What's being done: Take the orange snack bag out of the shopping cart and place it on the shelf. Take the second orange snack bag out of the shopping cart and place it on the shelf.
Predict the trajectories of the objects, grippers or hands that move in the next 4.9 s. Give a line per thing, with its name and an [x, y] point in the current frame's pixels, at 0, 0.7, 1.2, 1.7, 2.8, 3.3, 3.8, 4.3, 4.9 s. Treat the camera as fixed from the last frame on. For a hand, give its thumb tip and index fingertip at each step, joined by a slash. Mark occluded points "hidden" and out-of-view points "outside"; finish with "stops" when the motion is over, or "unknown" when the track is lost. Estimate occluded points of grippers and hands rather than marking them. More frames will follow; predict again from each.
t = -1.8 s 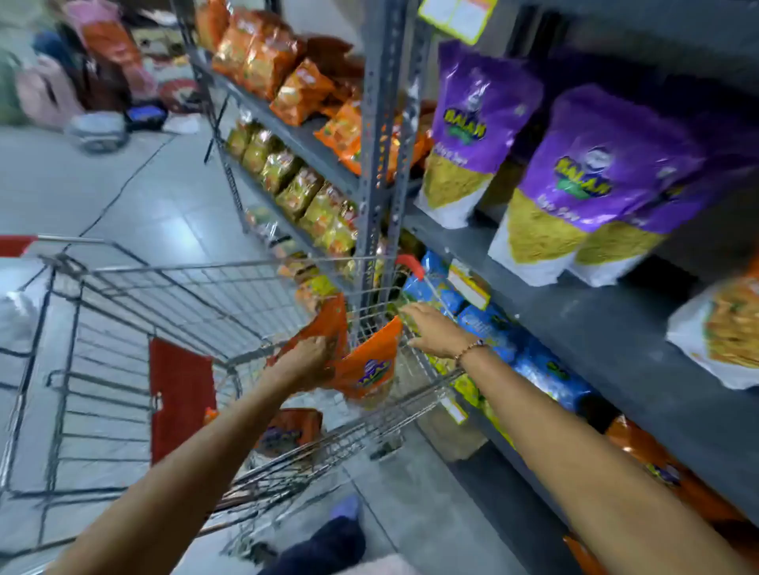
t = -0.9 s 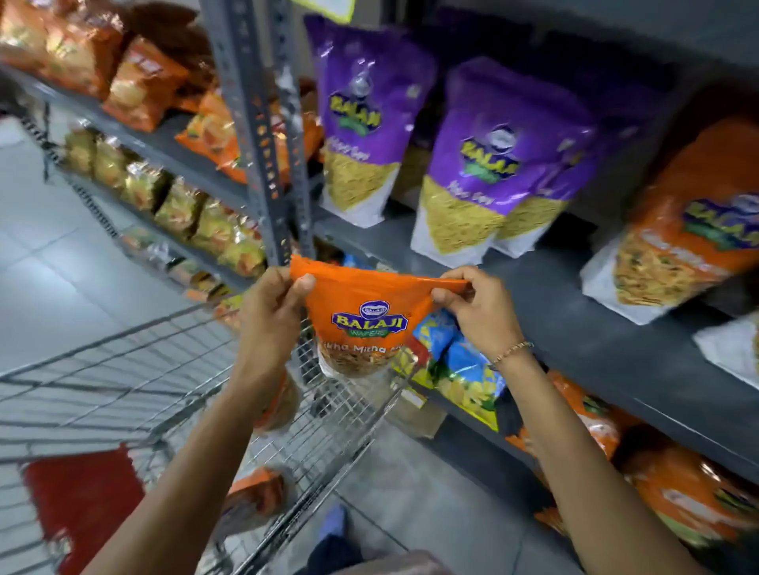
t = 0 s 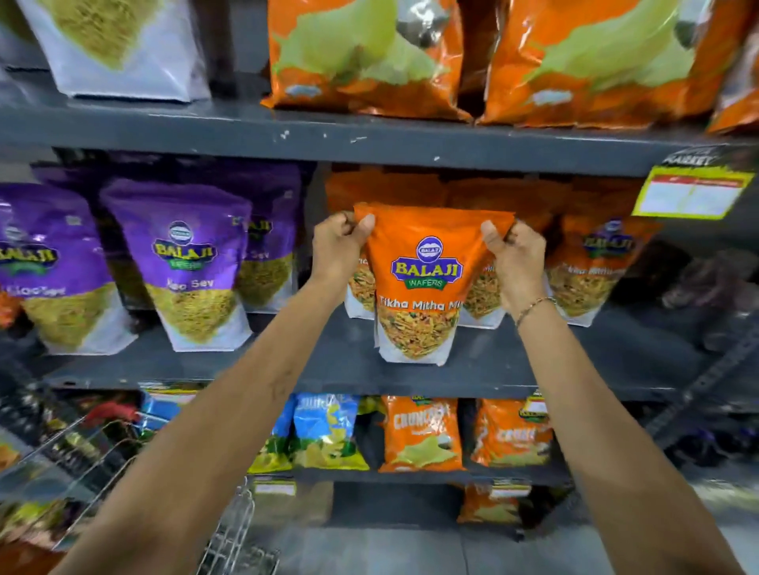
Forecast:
orange Balaji snack bag: [26, 560] [26, 560] [26, 560] outside [366, 336] [543, 314] [551, 291] [545, 283] [545, 283]
left hand: [370, 217]/[372, 226] [314, 296]/[316, 292] outside outside [305, 252]/[309, 259] [508, 236]/[495, 262] [528, 229]/[516, 248] [428, 301]/[428, 322] outside
right hand: [481, 224]/[481, 233] [390, 308]/[389, 306] [124, 473]/[120, 471] [22, 550]/[25, 548] [441, 261]/[437, 268] [633, 247]/[627, 245] [622, 228]/[617, 233] [489, 319]/[492, 315] outside

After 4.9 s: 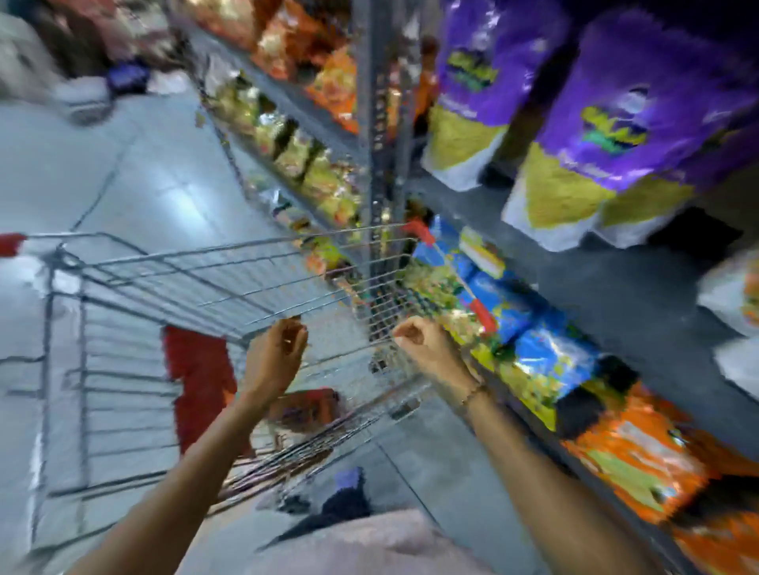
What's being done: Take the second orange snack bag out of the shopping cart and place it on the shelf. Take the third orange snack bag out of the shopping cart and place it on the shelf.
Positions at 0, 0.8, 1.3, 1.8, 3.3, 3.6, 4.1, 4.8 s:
orange Balaji snack bag: [741, 362] [741, 362] [741, 362] [741, 362] [741, 362] [741, 362] outside outside
orange Balaji snack bag: [302, 410] [321, 338] [492, 287] outside outside stops
left hand: [306, 332]/[302, 331] [275, 308]/[272, 310] [466, 200]/[443, 225] outside outside outside/[753, 324] [757, 390]/[742, 338] [704, 335]/[688, 347]
right hand: [395, 343]/[392, 337] [359, 317]/[361, 320] [585, 286]/[591, 300] outside outside outside outside outside

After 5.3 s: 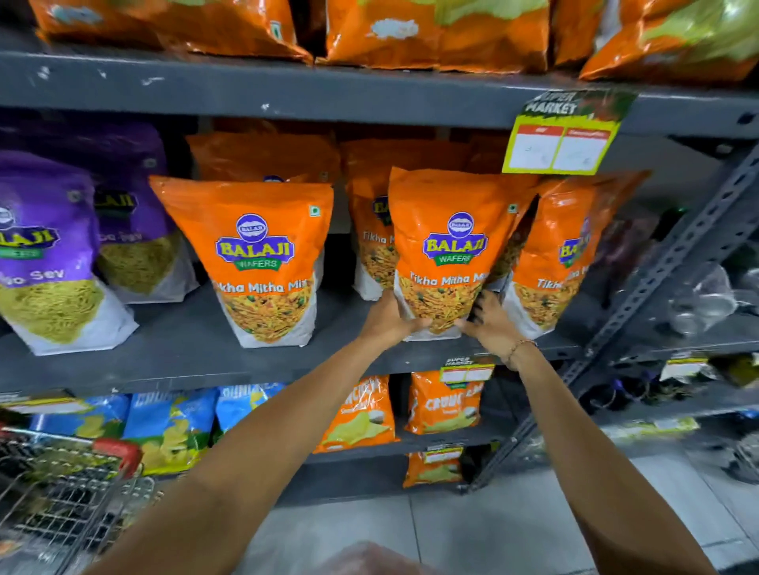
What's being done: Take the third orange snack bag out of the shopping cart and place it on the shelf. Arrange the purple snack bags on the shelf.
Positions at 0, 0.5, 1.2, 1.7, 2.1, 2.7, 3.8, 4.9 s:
orange Balaji snack bag: [451, 253] [404, 253] stops
orange Balaji snack bag: [566, 253] [566, 253] [559, 254] [538, 247] [530, 246] [542, 245] [542, 245] hidden
purple Aloo Sev snack bag: [36, 255] [36, 255] [36, 255] [36, 255] [36, 255] [36, 255] [96, 255] [143, 251]
left hand: [436, 320]/[404, 295] [389, 318]/[359, 301] [551, 333]/[504, 308] [514, 311]/[486, 301] [508, 307]/[477, 291] [426, 320]/[425, 332] [70, 347]/[53, 323] outside
right hand: [456, 325]/[467, 295] [415, 323]/[431, 296] [564, 326]/[569, 310] [529, 316]/[538, 286] [521, 315]/[536, 289] [461, 320]/[463, 313] [122, 341]/[143, 311] outside

